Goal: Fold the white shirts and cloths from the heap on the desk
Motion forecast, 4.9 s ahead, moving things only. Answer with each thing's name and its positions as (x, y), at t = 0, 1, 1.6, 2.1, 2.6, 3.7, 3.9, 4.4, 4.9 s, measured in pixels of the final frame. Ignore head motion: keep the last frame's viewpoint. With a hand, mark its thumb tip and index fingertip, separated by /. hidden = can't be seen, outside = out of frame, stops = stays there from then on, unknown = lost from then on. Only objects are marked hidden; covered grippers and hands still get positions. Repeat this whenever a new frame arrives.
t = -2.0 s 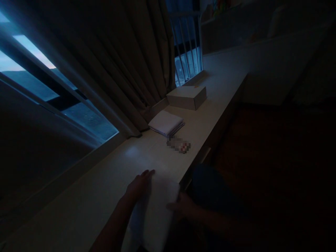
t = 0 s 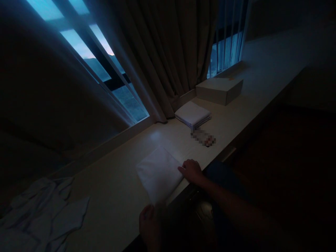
folded white shirt: (160, 173) (160, 174) (159, 177) (160, 176) (160, 177) (158, 180) (161, 180) (158, 183) (155, 186)
left hand: (165, 209)/(163, 200) (153, 206)/(149, 216) (155, 209)/(152, 219) (158, 177)/(154, 170) (164, 175)/(158, 166) (159, 212)/(150, 201) (157, 214)/(152, 202) (150, 217)/(152, 215) (149, 219)/(152, 217)
right hand: (179, 168)/(183, 170) (181, 170)/(185, 171) (181, 171)/(185, 172) (168, 177)/(166, 166) (168, 180)/(166, 169) (169, 173)/(169, 162) (182, 179)/(182, 169) (182, 179)/(186, 171) (160, 193)/(157, 189)

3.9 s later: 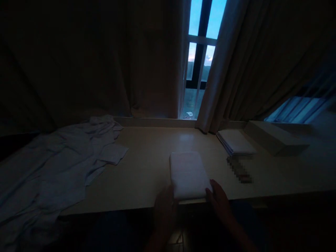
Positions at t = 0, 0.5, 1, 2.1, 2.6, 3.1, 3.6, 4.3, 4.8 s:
left hand: (174, 200)/(174, 188) (173, 197)/(172, 198) (172, 198)/(172, 199) (178, 203)/(178, 189) (176, 203)/(176, 192) (172, 199)/(172, 196) (176, 192)/(172, 188) (169, 191)/(170, 192) (178, 181)/(173, 171)
right hand: (209, 190)/(209, 181) (210, 190)/(213, 186) (186, 186)/(183, 181) (170, 163)/(170, 156) (174, 157)/(176, 151) (174, 152)/(178, 153) (175, 152)/(179, 153) (176, 152)/(179, 152) (199, 159)/(202, 154)

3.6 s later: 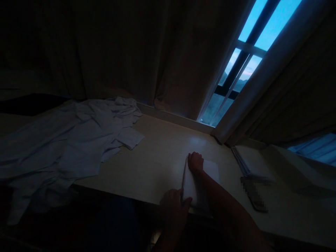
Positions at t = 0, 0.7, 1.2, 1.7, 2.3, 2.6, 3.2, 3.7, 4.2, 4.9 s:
folded white shirt: (200, 185) (200, 185) (204, 184) (202, 191) (205, 198) (210, 204) (243, 183) (261, 157) (258, 158) (259, 162)
left hand: (188, 198)/(184, 192) (181, 194)/(179, 195) (192, 187)/(187, 174) (203, 181)/(200, 183) (204, 184)/(201, 189) (212, 188)/(205, 192) (240, 170)/(231, 168) (257, 150)/(254, 151) (256, 163)/(249, 159) (210, 180)/(210, 175)
right hand: (191, 154)/(192, 156) (191, 154)/(193, 156) (215, 169)/(219, 166) (218, 189)/(219, 192) (226, 198)/(222, 199) (232, 200)/(225, 197) (263, 184)/(256, 176) (274, 157)/(273, 157) (272, 160)/(273, 160) (227, 179)/(225, 172)

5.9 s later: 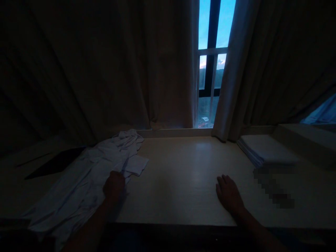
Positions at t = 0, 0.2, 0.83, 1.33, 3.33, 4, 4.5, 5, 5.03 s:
white collared shirt: (119, 165) (106, 170) (201, 181) (206, 188) (212, 185) (212, 180) stops
right hand: (219, 185)/(218, 178) (219, 185)/(218, 178) (217, 184)/(217, 178) (212, 186)/(213, 186) (256, 157)/(257, 154) (240, 208)/(238, 195) (238, 195)/(234, 193) (240, 176)/(235, 177) (240, 178)/(237, 179)

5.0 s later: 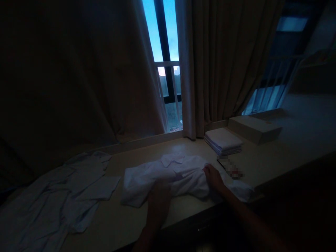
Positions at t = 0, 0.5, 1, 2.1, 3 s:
white collared shirt: (172, 178) (177, 179) (177, 184) (180, 202) (173, 199)
left hand: (168, 197)/(171, 187) (176, 208)/(181, 200) (181, 212)/(177, 200) unknown
right hand: (204, 169)/(202, 170) (191, 215)/(187, 200) (205, 182)/(201, 178) outside (198, 183)/(199, 184)

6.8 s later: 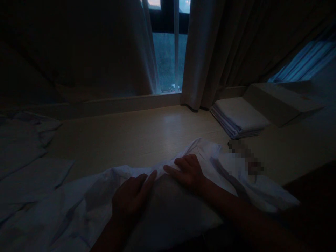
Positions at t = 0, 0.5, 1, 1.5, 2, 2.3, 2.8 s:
left hand: (145, 186)/(155, 174) (146, 182)/(149, 172) (146, 183)/(150, 176) (143, 171)/(138, 164) (143, 172)/(139, 157) (155, 177)/(155, 164) (151, 175)/(152, 162)
right hand: (173, 172)/(166, 168) (177, 167)/(174, 167) (179, 167)/(174, 161) (184, 162)/(179, 152) (178, 162)/(176, 145) (178, 163)/(174, 156) (173, 168)/(173, 158)

